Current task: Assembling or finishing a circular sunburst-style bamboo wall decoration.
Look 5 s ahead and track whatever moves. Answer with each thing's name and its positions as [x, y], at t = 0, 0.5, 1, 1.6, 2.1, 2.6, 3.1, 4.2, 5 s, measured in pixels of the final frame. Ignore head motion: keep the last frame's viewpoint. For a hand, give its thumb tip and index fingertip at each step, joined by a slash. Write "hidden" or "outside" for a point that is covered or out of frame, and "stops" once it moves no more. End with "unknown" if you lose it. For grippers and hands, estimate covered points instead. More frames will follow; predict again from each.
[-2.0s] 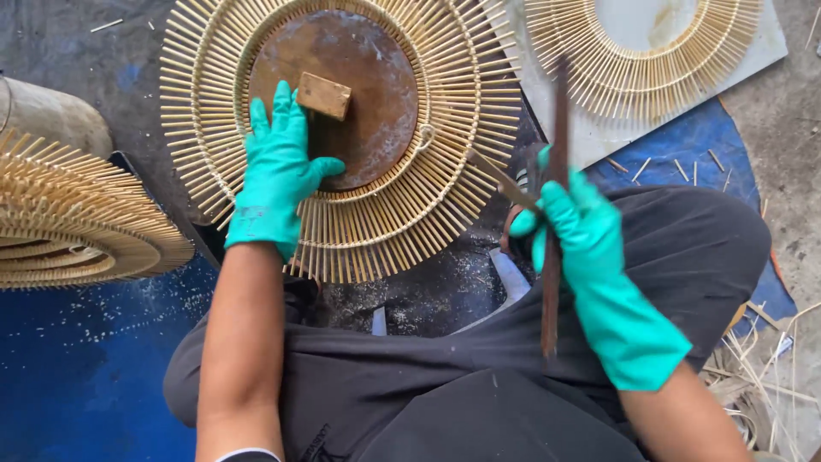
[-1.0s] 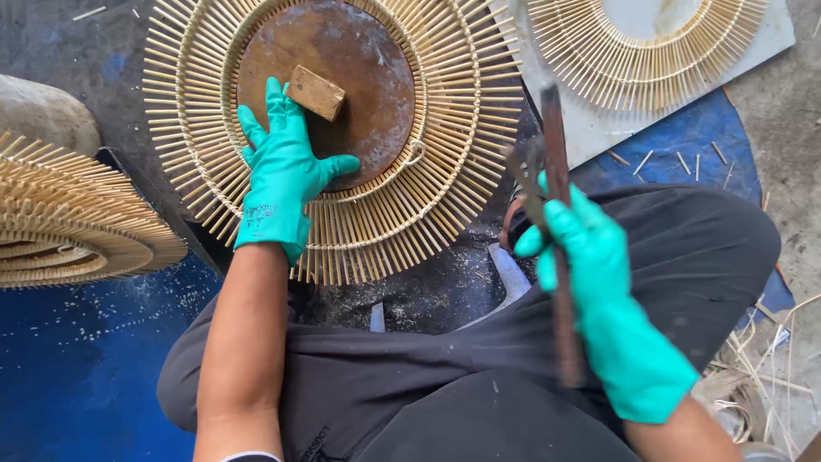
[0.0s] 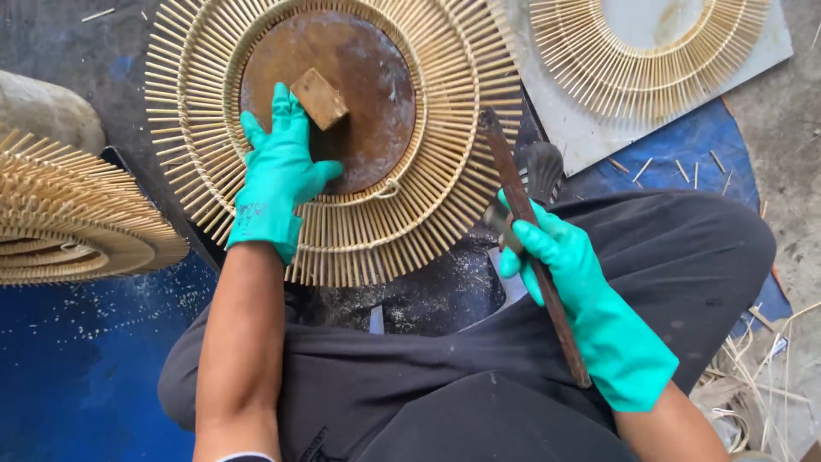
bamboo sunburst ring frame: [331, 104] [330, 105] [328, 103] [332, 112] [315, 106] [320, 137] [327, 127] [307, 116] [301, 111]
rusty brown metal disc: [328, 103] [326, 102] [326, 101] [329, 110] [316, 106] [311, 141] [317, 134] [298, 123] [298, 118]
small wooden block: [319, 99] [318, 99] [318, 98] [321, 103] [310, 90] hidden hidden hidden [294, 94]
long dark knife: [536, 246] [537, 252] [598, 94] [583, 87] [601, 82] [557, 163] [559, 177] [567, 148] [563, 163]
flat bamboo measuring stick: [504, 228] [512, 231] [551, 102] [555, 96] [548, 81] [446, 151] [443, 173] [449, 147] [444, 160]
left hand: [343, 174]/[301, 86] [355, 171]/[282, 81] [357, 173]/[288, 87] [349, 171]/[291, 90] [354, 149]/[274, 80] [406, 126]/[365, 87] [405, 129]/[369, 87] [394, 137]/[354, 97] [402, 130]/[364, 89]
right hand: [522, 224]/[512, 197] [529, 223]/[510, 202] [561, 91]/[581, 90] [545, 93]/[570, 89] [558, 77]/[578, 73] [477, 132]/[470, 131] [458, 148]/[448, 150] [502, 123]/[489, 118] [488, 134]/[472, 130]

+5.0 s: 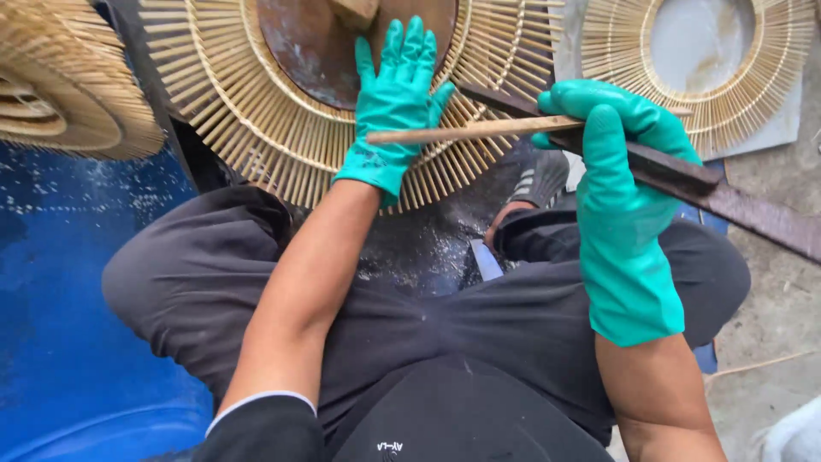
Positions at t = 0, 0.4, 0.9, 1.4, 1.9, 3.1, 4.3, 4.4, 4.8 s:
bamboo sunburst ring frame: [355, 32] [358, 37] [364, 28] [382, 32] [383, 29] [401, 11] [399, 17] stops
rusty brown metal disc: [349, 38] [352, 41] [364, 31] [380, 35] [382, 29] [398, 10] [396, 20] stops
small wooden block: [355, 10] [357, 7] [360, 4] [378, 6] [377, 12] outside outside stops
long dark knife: [661, 167] [643, 175] [689, 178] [675, 194] [686, 191] [650, 91] [648, 89] [644, 89] [661, 85]
flat bamboo measuring stick: [529, 126] [515, 122] [560, 129] [536, 133] [552, 138] [598, 101] [609, 90] [609, 90] [621, 82]
left hand: [450, 95]/[429, 36] [451, 91]/[438, 36] [434, 126]/[422, 74] [462, 91]/[451, 35] [430, 125]/[435, 73] [435, 122]/[395, 42] [416, 106]/outside [414, 104]/outside [398, 109]/[343, 0]
right hand: [593, 112]/[571, 104] [549, 126]/[540, 122] [603, 127]/[589, 120] [576, 119]/[562, 117] [607, 128]/[589, 127] [603, 89]/[610, 102] [610, 80]/[622, 90] [607, 82]/[621, 92] [627, 74]/[635, 83]

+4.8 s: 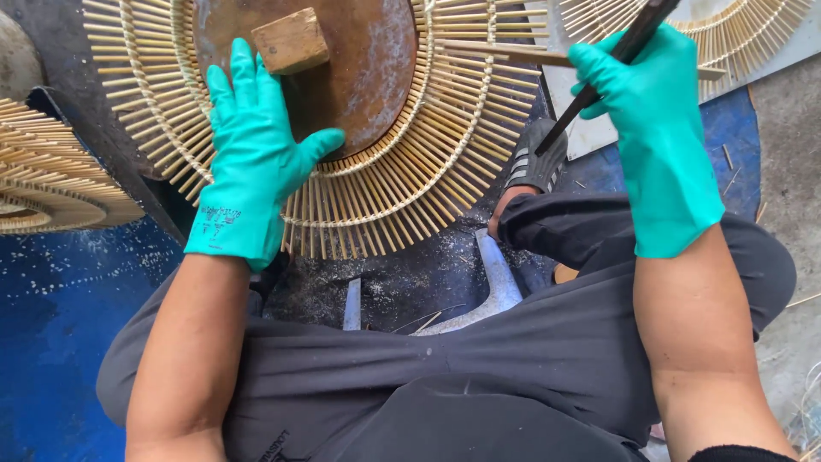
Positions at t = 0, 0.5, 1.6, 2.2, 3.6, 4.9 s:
bamboo sunburst ring frame: [312, 56] [305, 61] [313, 67] [316, 69] [316, 72] [303, 72]
rusty brown metal disc: [308, 59] [306, 67] [309, 71] [312, 73] [312, 75] [305, 77]
small wooden block: [291, 42] [286, 40] [293, 47] [298, 48] [302, 55] [297, 56]
long dark knife: [622, 54] [597, 63] [607, 56] [628, 61] [605, 66] [633, 74]
flat bamboo measuring stick: [575, 60] [557, 69] [566, 66] [583, 68] [566, 79] [566, 77]
left hand: [342, 145]/[248, 52] [349, 143]/[240, 50] [348, 149]/[248, 46] [344, 149]/[255, 31] [364, 153]/[260, 47] [341, 134]/[241, 40]
right hand: [579, 51]/[593, 57] [556, 61]/[573, 66] [564, 56]/[582, 60] [592, 49]/[596, 59] [559, 70]/[575, 77] [584, 68]/[591, 74]

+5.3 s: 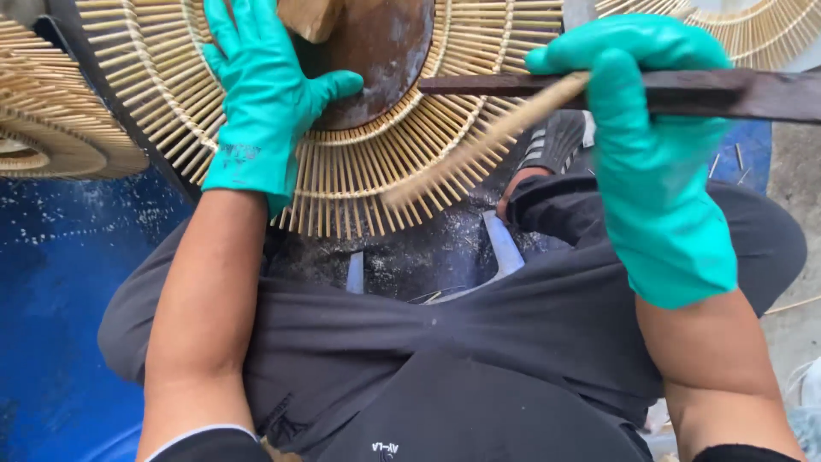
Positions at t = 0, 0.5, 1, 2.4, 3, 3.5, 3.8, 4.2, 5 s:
bamboo sunburst ring frame: [321, 36] [314, 32] [322, 29] [318, 27] [309, 33] [314, 23] [313, 24] [313, 20] [311, 16]
rusty brown metal disc: [331, 45] [313, 32] [320, 31] [326, 35] [310, 38] [317, 30] [315, 30] [318, 28] [315, 22]
small wooden block: [309, 15] [307, 18] [307, 12] [305, 2] [291, 11] outside stops
long dark knife: [667, 92] [684, 57] [610, 52] [608, 48] [615, 46] [607, 47] [622, 44] [606, 48] [634, 40]
flat bamboo measuring stick: [545, 103] [565, 67] [572, 58] [573, 53] [582, 48] [570, 55] [583, 48] [570, 52] [590, 47]
left hand: [350, 90]/outside [332, 108]/outside [356, 107]/outside [350, 87]/outside [337, 97]/outside [340, 83]/outside [339, 90]/outside [352, 86]/outside [343, 93]/outside
right hand: [570, 65]/[567, 69] [602, 55]/[606, 52] [571, 51]/[580, 59] [573, 48]/[579, 54] [577, 42]/[586, 48] [569, 48]/[577, 57] [580, 39]/[592, 47] [568, 44]/[577, 57] [590, 37]/[600, 48]

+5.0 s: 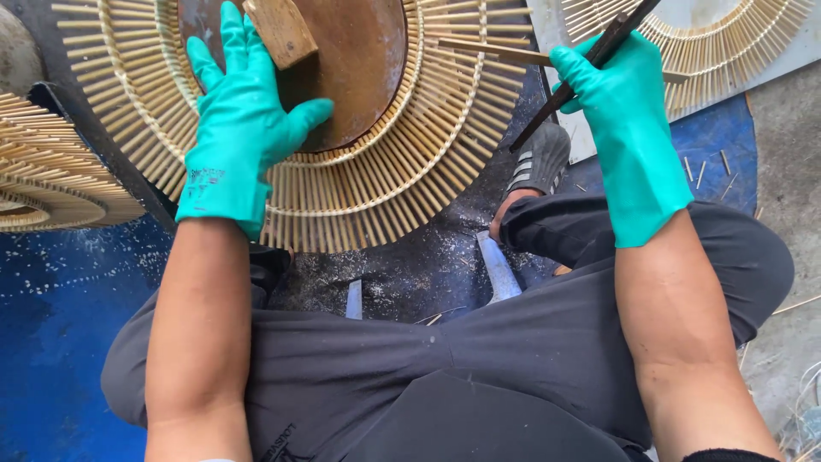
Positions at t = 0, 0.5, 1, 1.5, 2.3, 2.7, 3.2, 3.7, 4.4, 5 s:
bamboo sunburst ring frame: [293, 49] [295, 45] [289, 32] [290, 34] [301, 34] [300, 33] [284, 35] [299, 33] [316, 45] [307, 40]
rusty brown metal disc: [296, 54] [299, 52] [288, 33] [289, 33] [300, 36] [299, 36] [287, 37] [301, 36] [312, 48] [304, 42]
small wooden block: [282, 31] [285, 27] [278, 13] [277, 16] [290, 18] [288, 16] [278, 12] [292, 12] [301, 30] [293, 24]
long dark knife: [600, 51] [590, 51] [517, 236] [534, 247] [597, 55] [597, 76] [553, 196] [623, 115] [590, 53] [557, 206]
flat bamboo measuring stick: [559, 60] [558, 56] [483, 195] [548, 216] [571, 45] [565, 64] [553, 145] [575, 113] [567, 45] [553, 201]
left hand: [327, 118]/[240, 10] [336, 105]/outside [338, 110]/outside [339, 114]/outside [341, 121]/[252, 5] [341, 116]/[248, 2] [334, 114]/outside [328, 114]/outside [341, 122]/[260, 6] [339, 122]/[250, 11]
right hand: [559, 52]/[570, 61] [556, 51]/[573, 50] [514, 188]/[491, 176] [524, 197]/[493, 184] [565, 48]/outside [586, 43]/[603, 4] [551, 134]/[520, 127] [605, 105]/[620, 51] [568, 42]/outside [552, 158]/[521, 154]

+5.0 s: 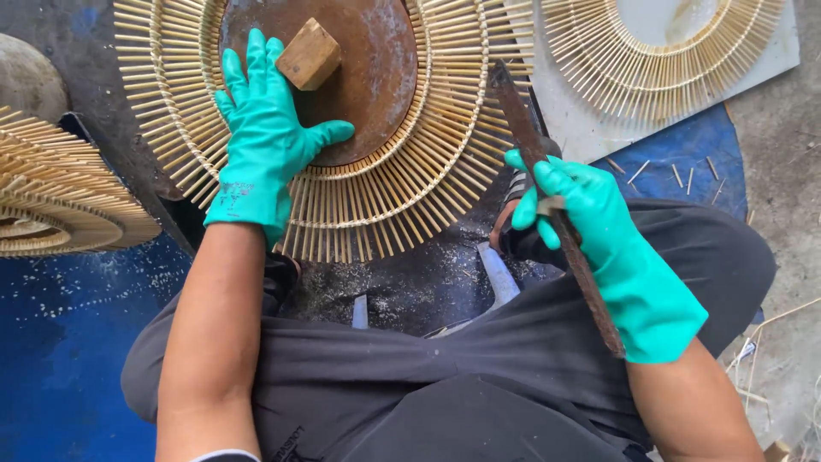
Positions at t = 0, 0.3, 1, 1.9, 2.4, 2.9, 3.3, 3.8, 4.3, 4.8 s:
small wooden block: [308, 54] [312, 63] [313, 63] [307, 66] [304, 61] [308, 64] stops
long dark knife: [555, 209] [578, 214] [576, 74] [555, 232] [625, 44] [572, 56] [543, 222] [608, 166] [582, 57] [571, 66]
flat bamboo measuring stick: [552, 204] [582, 221] [554, 60] [577, 220] [585, 52] [548, 59] [562, 217] [610, 223] [545, 74] [538, 85]
left hand: [350, 141]/[269, 44] [342, 143]/[275, 43] [351, 141]/[265, 36] [342, 146]/[265, 41] [353, 147]/[267, 57] [357, 151]/[272, 59] [356, 145]/[267, 56] [340, 158]/[278, 63] [365, 157]/[278, 65] [362, 153]/[277, 66]
right hand: [549, 164]/[520, 163] [570, 162]/[543, 155] [553, 65]/[586, 15] [560, 190]/[522, 183] [595, 37]/outside [548, 45]/[578, 24] [545, 169]/[511, 178] [602, 158]/[572, 141] [544, 57]/[568, 62] [537, 65]/[555, 71]

